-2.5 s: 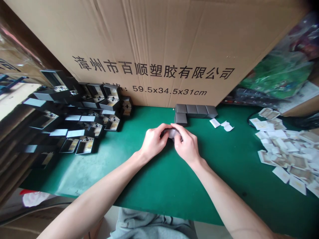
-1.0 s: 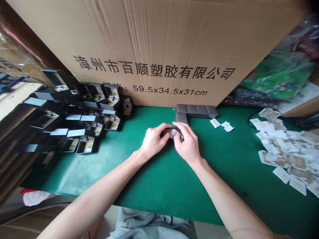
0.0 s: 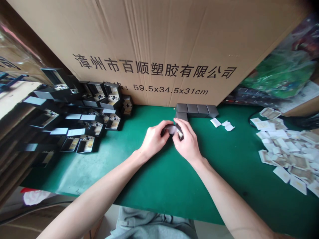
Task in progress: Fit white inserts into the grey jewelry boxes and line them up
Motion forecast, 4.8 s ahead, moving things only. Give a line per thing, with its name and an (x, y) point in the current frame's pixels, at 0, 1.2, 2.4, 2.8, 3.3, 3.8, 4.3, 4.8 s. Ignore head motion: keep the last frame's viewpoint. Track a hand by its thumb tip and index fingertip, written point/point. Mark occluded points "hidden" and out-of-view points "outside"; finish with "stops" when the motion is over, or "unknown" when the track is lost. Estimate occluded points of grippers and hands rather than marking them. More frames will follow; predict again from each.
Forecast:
left hand: (166, 132)/(173, 124) (166, 133)/(172, 125) (172, 132)/(174, 125) (164, 119)/(168, 116) (170, 124)/(173, 122) (174, 123)/(171, 126) (166, 118)/(167, 127) (166, 120)/(168, 128)
right hand: (179, 132)/(174, 120) (179, 130)/(173, 122) (177, 129)/(176, 122) (178, 129)/(180, 119) (186, 124)/(183, 119) (197, 122)/(194, 114) (241, 125)/(249, 116) (241, 128)/(241, 121)

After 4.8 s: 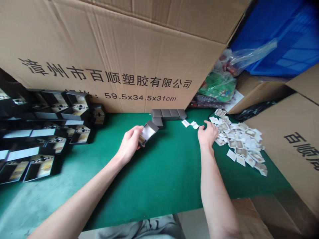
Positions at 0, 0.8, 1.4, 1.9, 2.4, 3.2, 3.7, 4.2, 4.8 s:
white ring insert: hidden (218, 130) (184, 123) (172, 130) (181, 129) (175, 138) (159, 141) (151, 148) (151, 145)
right hand: (204, 127)/(204, 121) (217, 133)/(219, 124) (186, 123)/(181, 117) (174, 130)/(167, 124) (179, 130)/(176, 125) (173, 140)/(167, 135) (154, 142)/(153, 134) (149, 160)/(146, 141) (147, 150)/(146, 143)

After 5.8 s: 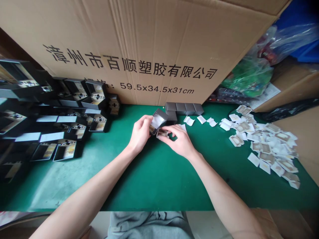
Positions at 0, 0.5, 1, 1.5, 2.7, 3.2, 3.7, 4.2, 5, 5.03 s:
grey hinged jewelry box: (158, 122) (157, 121) (157, 121) (157, 121) (154, 120) (156, 119) (157, 119) (156, 118) (150, 115) (148, 114)
white ring insert: (163, 133) (164, 134) (165, 138) (166, 136) (166, 135) (173, 132) (170, 129) (162, 131) stops
left hand: (151, 117)/(154, 123) (151, 116)/(153, 123) (152, 117)/(153, 123) (152, 117)/(153, 123) (148, 115)/(151, 121) (150, 114)/(153, 122) (154, 116)/(156, 120) (154, 116)/(155, 120) (148, 114)/(149, 115) (146, 114)/(147, 115)
right hand: (160, 137)/(160, 130) (160, 138)/(159, 129) (160, 139)/(158, 134) (161, 136)/(159, 132) (162, 135)/(160, 132) (178, 123)/(170, 125) (178, 123)/(171, 120) (166, 136)/(164, 128) stops

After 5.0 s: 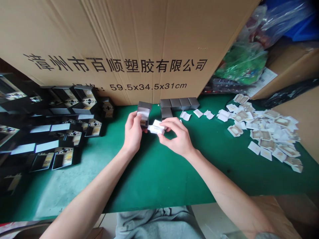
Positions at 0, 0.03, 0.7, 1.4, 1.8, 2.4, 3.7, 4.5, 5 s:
grey hinged jewelry box: (144, 115) (141, 114) (142, 113) (143, 114) (152, 118) (160, 123) (164, 122) stops
white ring insert: (157, 127) (158, 127) (155, 134) (156, 136) (159, 127) (159, 128) (162, 124) stops
left hand: (141, 114)/(143, 115) (139, 114)/(141, 114) (139, 114)/(140, 114) (140, 114)/(142, 114) (146, 115)/(150, 114) (153, 119)/(157, 115) (156, 130)/(156, 113) (158, 132)/(159, 114) (157, 127)/(158, 113)
right hand: (161, 134)/(158, 127) (161, 134)/(158, 126) (154, 142)/(153, 130) (159, 141)/(156, 138) (162, 133)/(159, 122) (161, 134)/(156, 123) (164, 131)/(158, 124) (164, 131)/(158, 125) (162, 130)/(157, 122)

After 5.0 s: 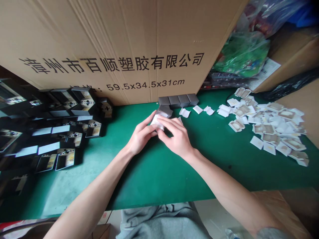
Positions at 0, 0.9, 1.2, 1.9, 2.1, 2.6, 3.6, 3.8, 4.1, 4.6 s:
left hand: (155, 125)/(156, 111) (157, 124)/(160, 113) (158, 127)/(160, 114) (157, 124)/(163, 118) stops
right hand: (160, 128)/(154, 120) (165, 127)/(157, 121) (165, 126)/(158, 121) (171, 125)/(160, 120) (171, 126)/(161, 121) (168, 127)/(161, 125) (165, 132)/(159, 132) (164, 133)/(158, 131) (163, 132)/(158, 128) (163, 130)/(159, 131)

